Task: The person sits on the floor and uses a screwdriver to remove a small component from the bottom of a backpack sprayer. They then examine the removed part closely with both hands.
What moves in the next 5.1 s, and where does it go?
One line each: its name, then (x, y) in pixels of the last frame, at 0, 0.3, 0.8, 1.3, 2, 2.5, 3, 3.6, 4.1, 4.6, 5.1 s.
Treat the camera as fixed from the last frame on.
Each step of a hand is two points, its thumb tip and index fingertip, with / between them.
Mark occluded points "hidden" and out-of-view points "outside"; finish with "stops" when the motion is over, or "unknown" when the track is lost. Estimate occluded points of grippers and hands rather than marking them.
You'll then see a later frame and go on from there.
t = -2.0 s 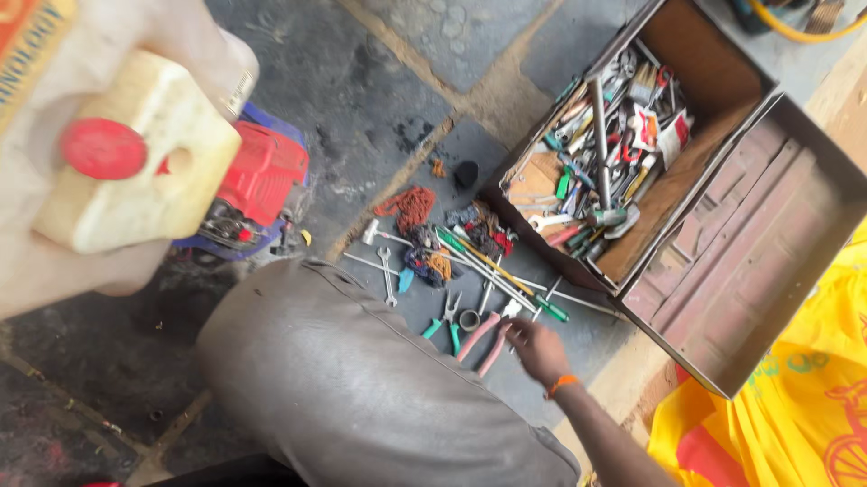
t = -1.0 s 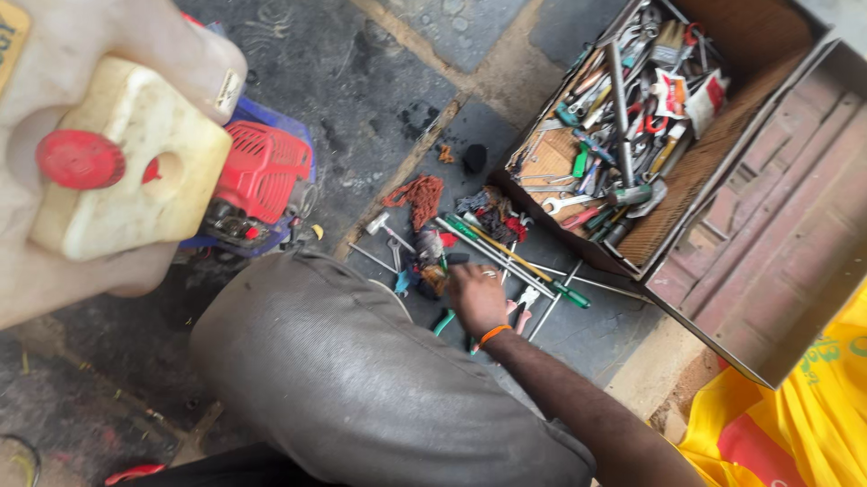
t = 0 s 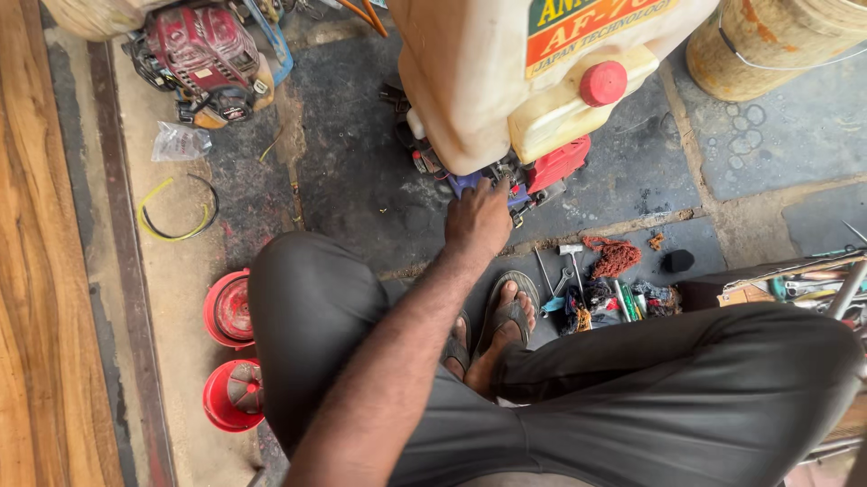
small green-handled screwdriver: hidden (600, 208) (550, 194) (548, 188) (529, 177) hidden hidden (528, 198) (528, 197) (528, 189) (529, 188)
left hand: (498, 226)/(492, 196) (512, 212)/(503, 173) (525, 200)/(514, 164) (526, 199)/(513, 158) (509, 178)/(509, 161) (504, 181)/(512, 155) (505, 186)/(509, 162) (504, 179)/(509, 163) stops
right hand: (824, 261)/(834, 265) (585, 205)/(594, 202) (533, 189)/(545, 188) (530, 185)/(542, 185) (519, 177)/(533, 180) (513, 182)/(530, 176) (514, 199)/(528, 198) (518, 196)/(529, 194) (518, 194)/(530, 189) (518, 185)/(526, 186) (518, 182)/(527, 180)

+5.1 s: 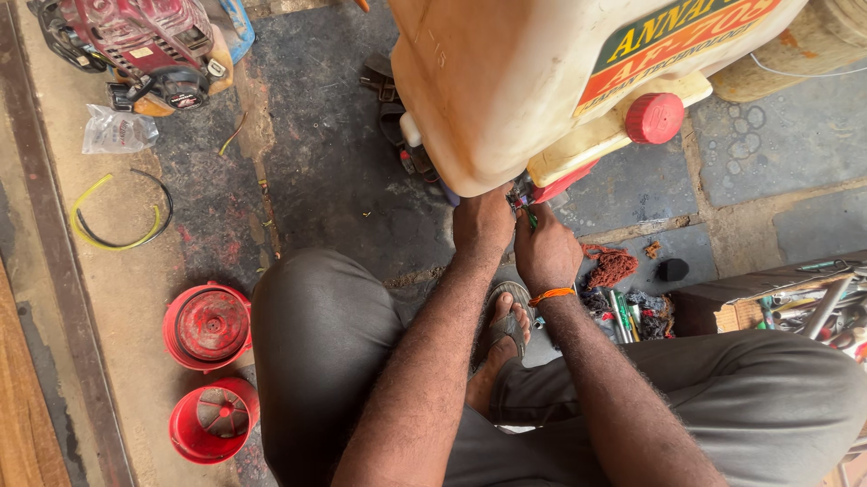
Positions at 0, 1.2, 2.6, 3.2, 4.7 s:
small green-handled screwdriver: (531, 218) hidden (510, 213) (510, 211) (537, 283)
left hand: (507, 198)/(506, 182) (504, 191)/(510, 180) (493, 203)/(499, 187) (500, 195)/(495, 192) (423, 242)/(417, 241)
right hand: (521, 212)/(528, 207) (515, 203)/(525, 205) (504, 220)/(514, 208) (508, 224)/(515, 212) (531, 291)/(528, 280)

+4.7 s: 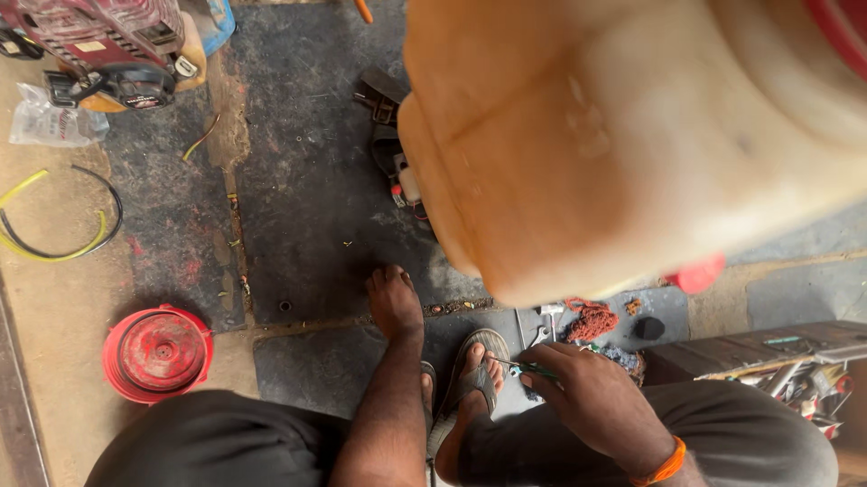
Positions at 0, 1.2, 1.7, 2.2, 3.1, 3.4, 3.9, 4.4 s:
small green-handled screwdriver: (531, 368) (755, 412) (675, 407) (506, 304) (502, 255) (499, 254) (496, 253) hidden
left hand: (406, 274)/(400, 272) (553, 252)/(475, 218) (671, 443)/(678, 415) (512, 326)/(522, 294) (508, 266)/(502, 252) (503, 263)/(497, 243) (502, 257)/(494, 245) (496, 252)/(484, 240)
right hand: (526, 379)/(521, 360) (728, 427)/(730, 395) outside/(855, 352) (642, 283)/(616, 275) unknown

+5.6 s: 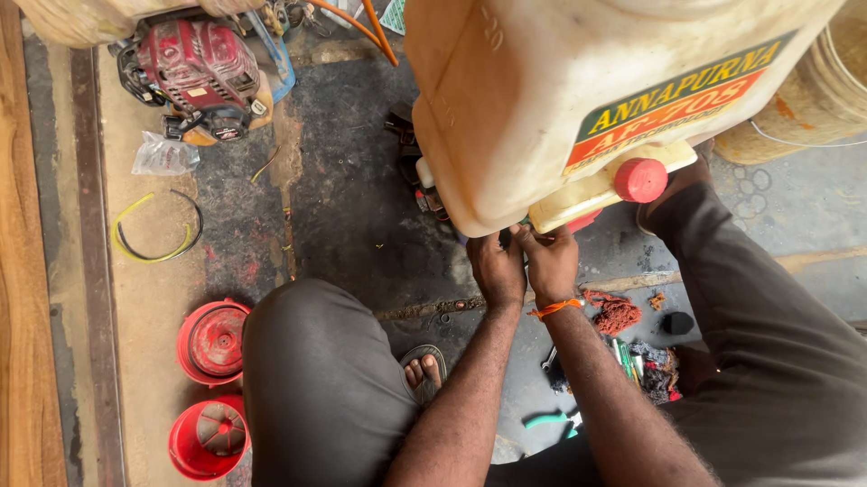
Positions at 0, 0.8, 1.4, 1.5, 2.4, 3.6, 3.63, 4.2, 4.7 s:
left hand: (521, 228)/(504, 215) (512, 236)/(503, 220) (507, 231)/(498, 220) (481, 226)/(478, 221) (352, 131)/(349, 130) (395, 133)/(398, 134) (396, 134)/(398, 135) (407, 127)/(409, 133) (421, 132)/(422, 137)
right hand: (518, 227)/(529, 220) (515, 227)/(521, 222) (515, 225)/(529, 215) (515, 226)/(527, 214) (514, 225)/(528, 212) (515, 220)/(537, 204) (515, 221)/(537, 204) (521, 224)/(532, 217) (517, 225)/(537, 208)

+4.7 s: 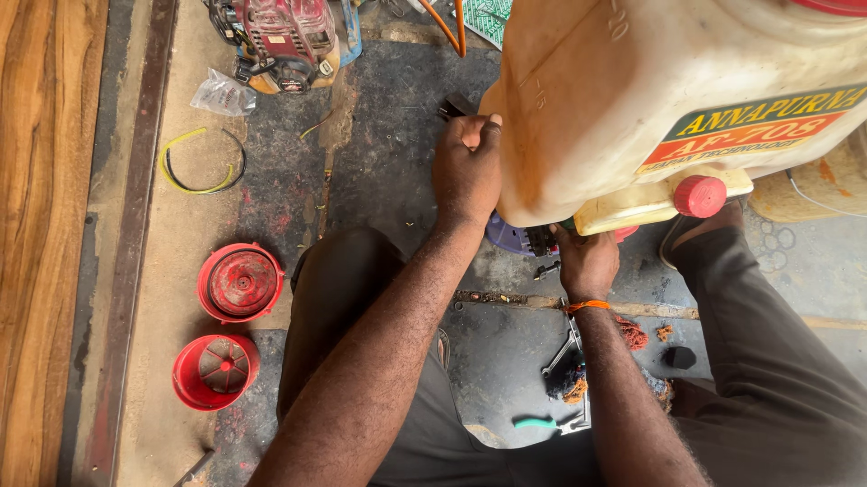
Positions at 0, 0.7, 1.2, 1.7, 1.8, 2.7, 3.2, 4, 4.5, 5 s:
left hand: (496, 117)/(493, 124) (547, 257)/(566, 214) (543, 249)/(567, 225) (544, 255)/(568, 222) (543, 254)/(567, 223) (513, 214)/(495, 216) (528, 250)/(519, 250) (550, 231)/(545, 214) stops
right hand: (553, 229)/(575, 217) (562, 234)/(570, 235) (559, 233)/(567, 232) (559, 238)/(561, 230) (558, 238)/(558, 229) (546, 226)/(567, 216) (560, 227)/(569, 223) (553, 232)/(571, 221) (550, 233)/(561, 223) (552, 229)/(564, 216)

